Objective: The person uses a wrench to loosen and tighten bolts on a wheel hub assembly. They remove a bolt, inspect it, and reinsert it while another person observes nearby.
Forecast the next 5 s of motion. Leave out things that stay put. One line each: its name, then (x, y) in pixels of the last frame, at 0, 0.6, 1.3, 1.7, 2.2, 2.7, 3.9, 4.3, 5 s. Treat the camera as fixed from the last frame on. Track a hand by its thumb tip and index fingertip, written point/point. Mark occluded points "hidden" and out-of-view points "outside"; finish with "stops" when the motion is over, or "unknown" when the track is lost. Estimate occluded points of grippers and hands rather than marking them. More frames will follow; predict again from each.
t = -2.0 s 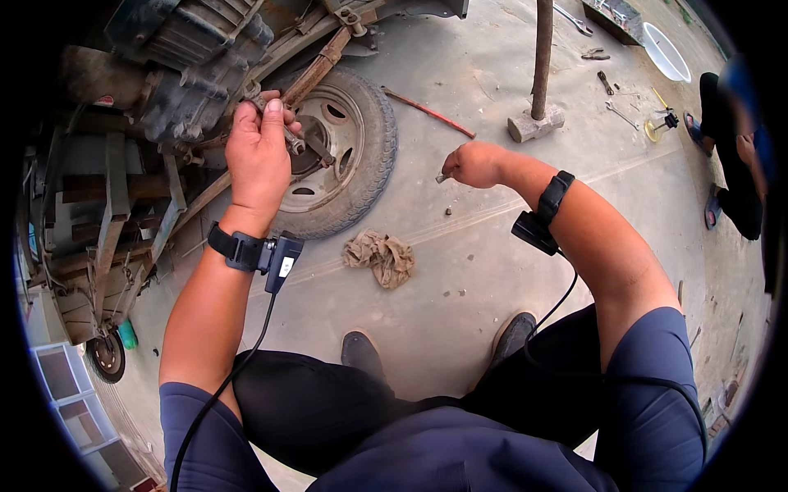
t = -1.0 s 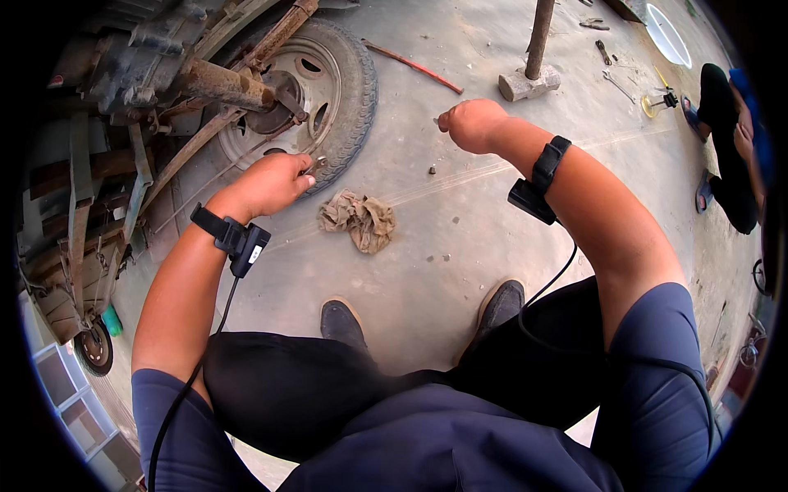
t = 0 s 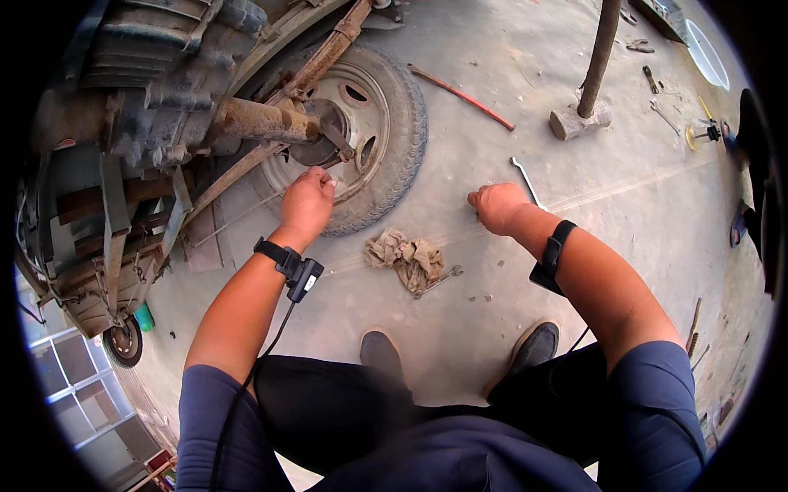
small rusty nut: (473, 204) (443, 187) (399, 164) (401, 158) (394, 164) (399, 168) (420, 213) hidden hidden
left hand: (338, 186)/(330, 183) (351, 164)/(345, 141) (348, 167)/(347, 141) (348, 166)/(343, 140) (351, 167)/(341, 155) (342, 168)/(335, 153) (357, 236)/(357, 218) stops
right hand: (490, 207)/(483, 204) (471, 206)/(466, 197) (406, 169)/(398, 165) (405, 165)/(399, 160) (401, 169)/(395, 167) (404, 175)/(401, 174) (421, 216)/(417, 208) (411, 215)/(409, 210) (413, 214)/(408, 211)

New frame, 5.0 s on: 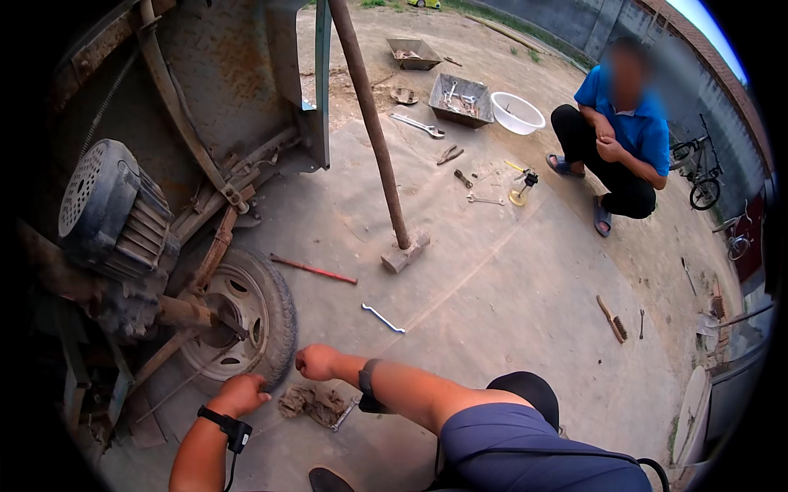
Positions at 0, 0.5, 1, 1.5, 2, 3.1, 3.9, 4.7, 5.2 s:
small rusty nut: hidden hidden hidden hidden hidden (275, 342) (255, 330) stops
right hand: (304, 370)/(301, 369) (303, 370)/(299, 368) (302, 372)/(300, 368) (303, 374)/(302, 369) (301, 372)/(296, 370) (278, 349)/(274, 344) (260, 332)/(256, 326) (257, 335)/(254, 329) (251, 329)/(259, 333)

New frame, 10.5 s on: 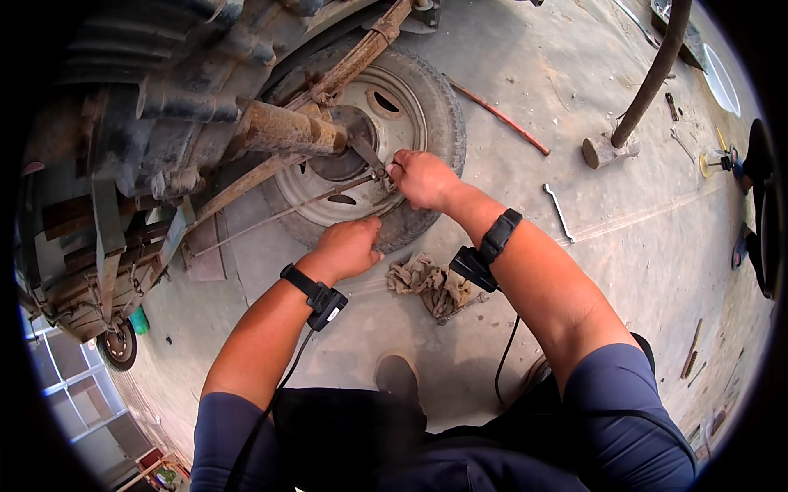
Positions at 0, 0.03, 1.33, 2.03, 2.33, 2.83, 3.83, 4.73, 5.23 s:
left hand: (378, 257)/(372, 238) (378, 256)/(372, 238) (360, 184)/(358, 180) stops

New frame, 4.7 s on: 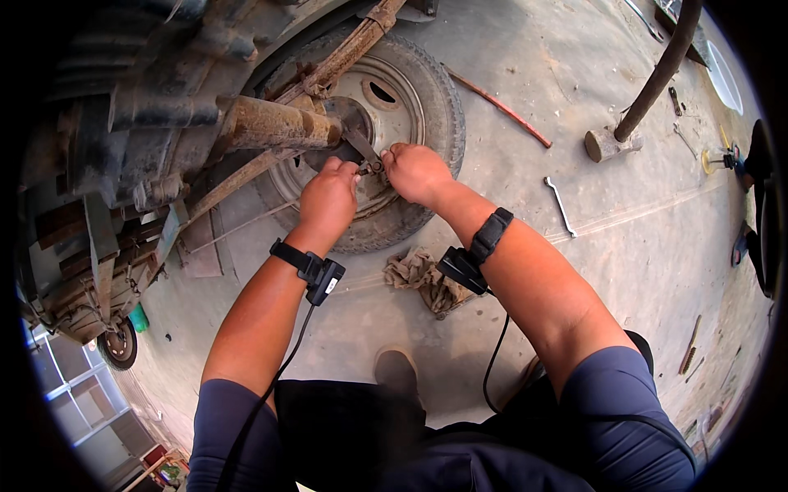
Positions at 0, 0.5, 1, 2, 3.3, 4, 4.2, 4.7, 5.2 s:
left hand: (356, 177)/(354, 173) (356, 177)/(354, 173) (356, 179)/(354, 171) (370, 176)/(360, 166) (374, 167)/(372, 160) stops

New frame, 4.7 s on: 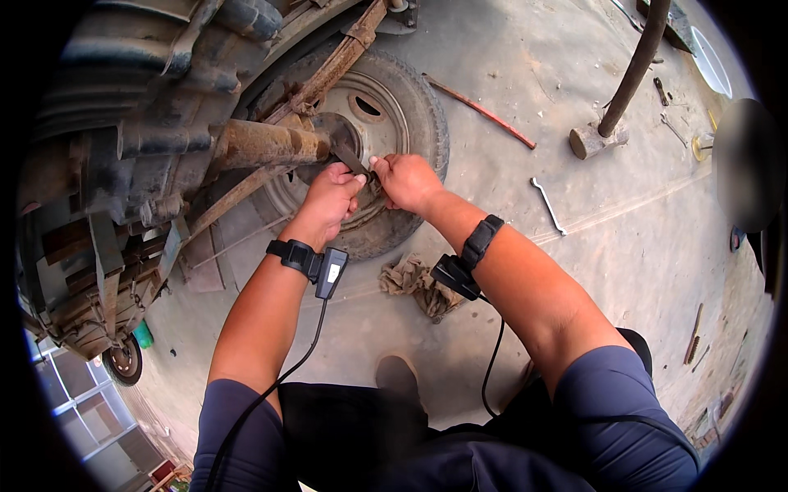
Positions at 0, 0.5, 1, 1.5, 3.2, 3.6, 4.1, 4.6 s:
left hand: (365, 177)/(368, 171) (365, 178)/(367, 175) (364, 178)/(365, 177) (350, 173)/(335, 162) (717, 230)/(721, 280) (630, 192)/(613, 255) (749, 302)/(749, 288) (665, 181)/(661, 157)
right hand: (374, 169)/(381, 181) (372, 171)/(381, 171) (369, 171)/(379, 173) (410, 151)/(412, 143) unknown

